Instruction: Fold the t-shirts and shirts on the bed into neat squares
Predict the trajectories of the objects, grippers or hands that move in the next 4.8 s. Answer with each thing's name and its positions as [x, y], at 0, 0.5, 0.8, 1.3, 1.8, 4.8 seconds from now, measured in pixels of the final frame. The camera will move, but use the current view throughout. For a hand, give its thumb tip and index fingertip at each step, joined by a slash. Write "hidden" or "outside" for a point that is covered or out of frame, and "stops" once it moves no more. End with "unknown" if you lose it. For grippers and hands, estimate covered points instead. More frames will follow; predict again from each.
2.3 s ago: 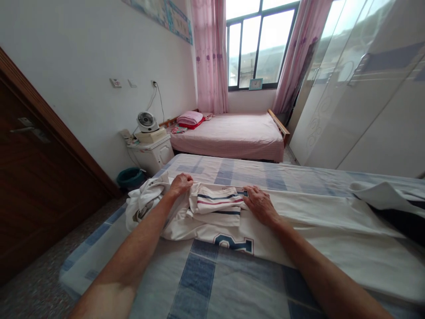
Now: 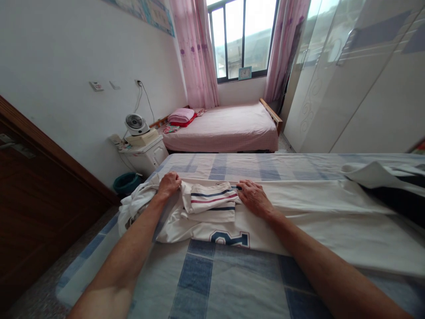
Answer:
left hand: [178, 180]/[179, 181] [212, 204]/[215, 193] [212, 205]/[214, 195] [206, 210]/[214, 200] [196, 198]/[202, 195] [196, 199]/[199, 199]
right hand: [240, 192]/[236, 187] [240, 193]/[238, 183] [308, 200]/[298, 188] [377, 217]/[362, 209] [380, 213]/[370, 209] [265, 222]/[258, 204]

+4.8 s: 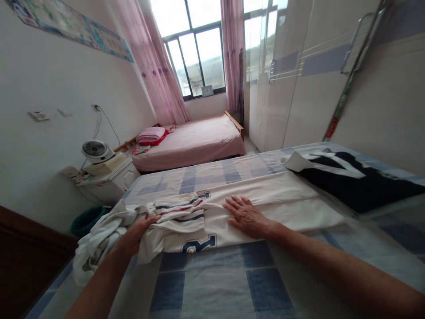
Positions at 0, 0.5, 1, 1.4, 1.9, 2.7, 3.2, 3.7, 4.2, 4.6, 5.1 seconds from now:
white t-shirt with navy lettering: [232, 216] [255, 202] [277, 205] [272, 204] [275, 200] [230, 210] stops
left hand: [163, 215]/[168, 214] [247, 169]/[240, 160] [253, 186]/[254, 182] [233, 189]/[229, 183] [250, 191]/[244, 193] [203, 233]/[211, 224] [192, 224]/[200, 222] [199, 203]/[204, 201] [217, 204]/[215, 193] [217, 205]/[215, 193] [221, 209]/[221, 196]
right hand: [229, 219]/[223, 205] [302, 174]/[288, 177] [302, 182]/[298, 175] [287, 198]/[280, 187] [254, 223]/[251, 223] [284, 223]/[259, 210] [274, 207]/[267, 211] [263, 195]/[256, 193] [254, 185]/[253, 180] [257, 191]/[256, 184] [260, 199]/[257, 190]

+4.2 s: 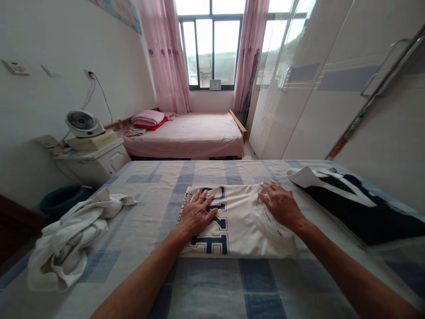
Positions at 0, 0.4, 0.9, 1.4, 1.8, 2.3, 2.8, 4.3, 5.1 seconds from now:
white t-shirt with navy lettering: [236, 221] [236, 221] [236, 221] [236, 221] [236, 221] [236, 221] [226, 227] [249, 223] [354, 119]
left hand: [216, 209]/[214, 196] [216, 210]/[214, 196] [220, 216]/[221, 201] [220, 215]/[220, 199] [211, 205]/[207, 193] [200, 200]/[200, 191] [192, 197]/[190, 189] [216, 220]/[215, 211] [332, 93]/[326, 94]
right hand: [259, 195]/[257, 189] [261, 202]/[259, 194] [265, 212]/[261, 201] [248, 220]/[246, 206] [241, 200]/[245, 190] [228, 195]/[233, 186] [233, 218]/[233, 203] [267, 232]/[259, 213] outside

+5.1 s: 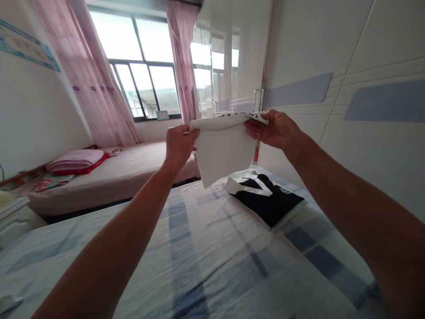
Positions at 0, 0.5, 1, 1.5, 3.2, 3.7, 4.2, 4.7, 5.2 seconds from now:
white t-shirt with navy lettering: [224, 144] [257, 193] [258, 192] [256, 182] [256, 204] stops
white t-shirt with bow print: [8, 305] [8, 305] [8, 305] [8, 305] [8, 305] [8, 305] hidden outside [107, 302]
left hand: [200, 132]/[201, 132] [263, 230]/[270, 231] [262, 212]/[267, 221] [252, 197]/[249, 196] [257, 255]/[262, 254] [64, 274]/[74, 261] outside [126, 232]/[137, 218] [124, 293]/[127, 280]
right hand: [260, 118]/[259, 114] [299, 193]/[297, 195] [287, 189]/[289, 187] [281, 170]/[281, 165] [252, 194]/[253, 186] unknown

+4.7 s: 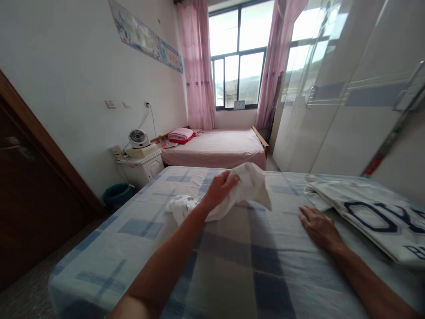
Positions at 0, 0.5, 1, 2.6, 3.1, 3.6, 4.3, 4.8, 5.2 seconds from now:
white t-shirt with bow print: [222, 195] [226, 210] [225, 211] [239, 208] [240, 204] [241, 177] [241, 208] [240, 219] [236, 221]
left hand: [237, 180]/[238, 176] [220, 219]/[219, 213] [224, 194]/[225, 198] [193, 188]/[196, 185] unknown
right hand: [301, 215]/[299, 209] [282, 223]/[278, 207] [284, 218]/[280, 218] [335, 207]/[327, 199] [300, 191]/[296, 193] [330, 163]/[323, 162] [335, 236]/[324, 234] [285, 203]/[290, 204] [308, 212]/[306, 218]

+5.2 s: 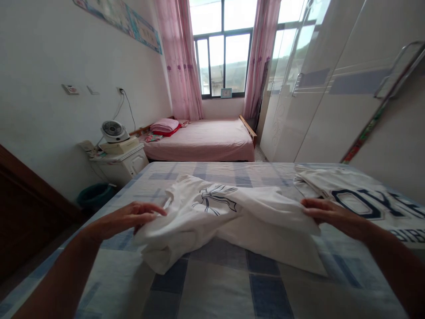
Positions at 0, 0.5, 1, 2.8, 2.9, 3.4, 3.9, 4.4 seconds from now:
white t-shirt with bow print: [229, 219] [229, 223] [227, 218] [234, 226] stops
left hand: [157, 212]/[166, 208] [185, 181]/[181, 181] [180, 156]/[181, 158] [165, 250]/[169, 245] [181, 228]/[185, 224] [197, 191]/[196, 184] [189, 185]/[188, 181] [205, 193]/[206, 186]
right hand: [301, 205]/[299, 210] [273, 191]/[273, 188] [286, 166]/[287, 169] [334, 234]/[326, 230] [315, 220]/[307, 215] [253, 190]/[252, 183] [271, 184]/[275, 178] [225, 186]/[223, 178]

